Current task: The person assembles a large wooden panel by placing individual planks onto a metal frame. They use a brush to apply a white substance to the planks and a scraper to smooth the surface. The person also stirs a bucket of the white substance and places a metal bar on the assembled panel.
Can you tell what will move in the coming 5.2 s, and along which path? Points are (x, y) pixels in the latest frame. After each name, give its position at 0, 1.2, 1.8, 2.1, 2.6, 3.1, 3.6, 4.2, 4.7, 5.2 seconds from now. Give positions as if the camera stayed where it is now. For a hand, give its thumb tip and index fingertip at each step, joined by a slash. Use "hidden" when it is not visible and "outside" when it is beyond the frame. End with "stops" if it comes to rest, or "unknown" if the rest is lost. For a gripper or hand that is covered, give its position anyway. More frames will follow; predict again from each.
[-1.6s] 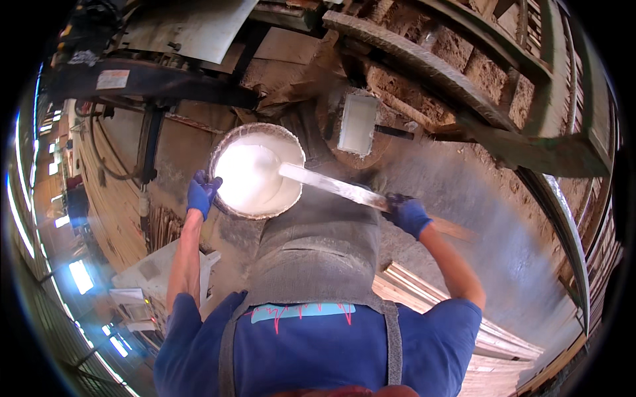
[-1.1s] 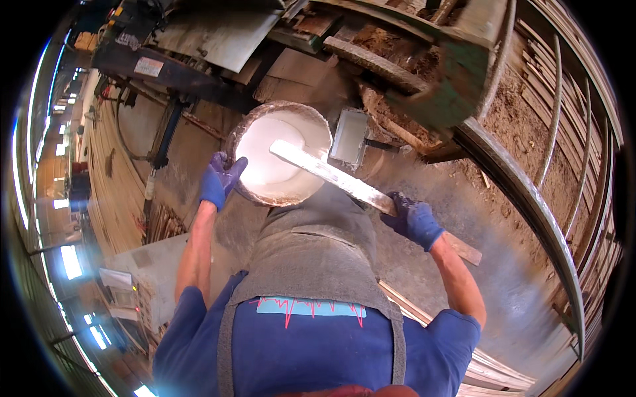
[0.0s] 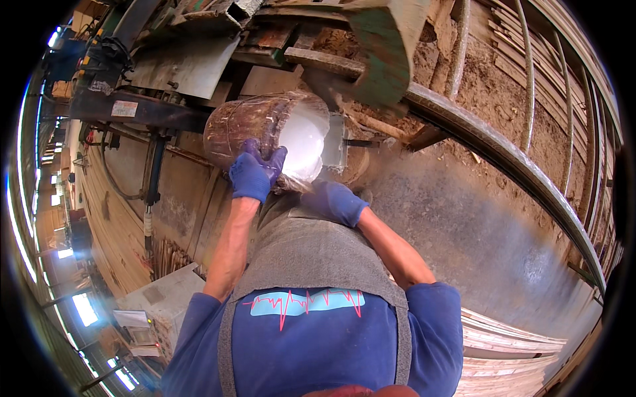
round glue bucket: (268, 139) (270, 138) (272, 146) (274, 148) (275, 149) (274, 149) (273, 148) (270, 151) (265, 164) (259, 178)
long wooden stirring stick: (304, 189) (301, 189) (316, 202) (335, 198) (371, 221) (389, 221) (412, 242) (358, 218) (351, 195) (339, 191)
left hand: (282, 151)/(256, 146) (268, 151)/(243, 146) (245, 160)/(229, 155) (242, 159)/(227, 154) (243, 159)/(229, 156) (245, 159)/(231, 157) (245, 163)/(232, 162) (247, 178)/(236, 179) (245, 193)/(233, 195) (241, 203)/(232, 205)
right hand: (306, 199)/(315, 194) (301, 196)/(312, 195) (308, 204)/(308, 190) (346, 218)/(352, 212) (378, 234)/(384, 231) (399, 240)/(403, 234) (422, 262)/(422, 260) (363, 219)/(358, 232) (356, 200)/(351, 209) (349, 202)/(345, 211)

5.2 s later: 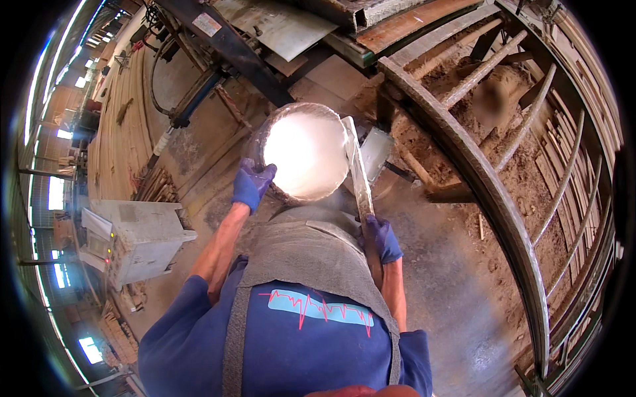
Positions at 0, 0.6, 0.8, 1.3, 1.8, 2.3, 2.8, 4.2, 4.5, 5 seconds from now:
round glue bucket: (301, 153) (287, 150) (288, 153) (307, 157) (305, 161) (303, 148) (311, 152) (316, 150) stops
long wooden stirring stick: (365, 201) (307, 172) (286, 174) (259, 158) (266, 128) (280, 122) (274, 128) (281, 115) stops
small glue-covered scraper: hidden (359, 143) (359, 143) (359, 143) (364, 143) (314, 193) (320, 187) (297, 180) (280, 168) (296, 173)
left hand: (274, 167)/(262, 165) (267, 158)/(261, 156) (274, 156)/(266, 151) (289, 141)/(289, 140) (281, 159)/(280, 163) (278, 138)/(280, 147) (284, 145)/(287, 152) (200, 197)/(203, 205) (202, 200)/(206, 207) (201, 213)/(204, 221)
right hand: (370, 215)/(361, 222) (328, 212)/(326, 222) (307, 211)/(307, 223) (281, 151)/(282, 160) (353, 158)/(363, 162) (306, 208)/(308, 209) (314, 206)/(314, 208) (298, 190)/(300, 189) (285, 181)/(288, 180) (296, 191)/(303, 187)

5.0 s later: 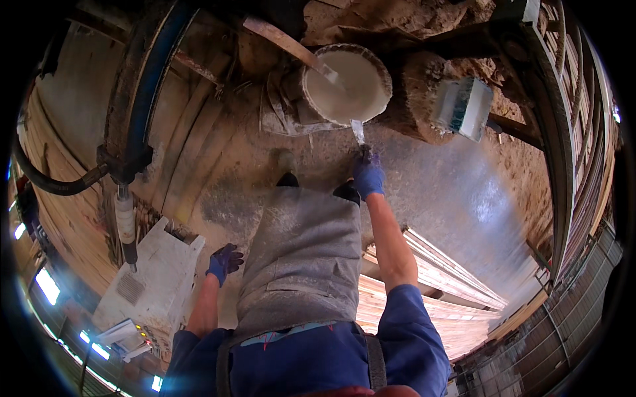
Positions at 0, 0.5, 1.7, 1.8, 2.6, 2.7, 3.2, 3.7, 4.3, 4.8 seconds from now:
left hand: (230, 244)/(236, 246) (230, 238)/(237, 241) (300, 295)/(308, 291) (304, 300)/(313, 295) (325, 305)/(327, 295) (318, 302)/(318, 293) (285, 331)/(286, 327) (260, 357)/(259, 355) (244, 359)/(243, 356) (223, 364)/(222, 362)
right hand: (360, 158)/(364, 149) (370, 159)/(372, 151) (364, 182)/(364, 177) (345, 186)/(346, 181) (210, 266)/(214, 262) (205, 277)/(208, 273) (209, 315)/(212, 313) (207, 317)/(209, 315) (194, 335)/(196, 333) (183, 350)/(184, 349)

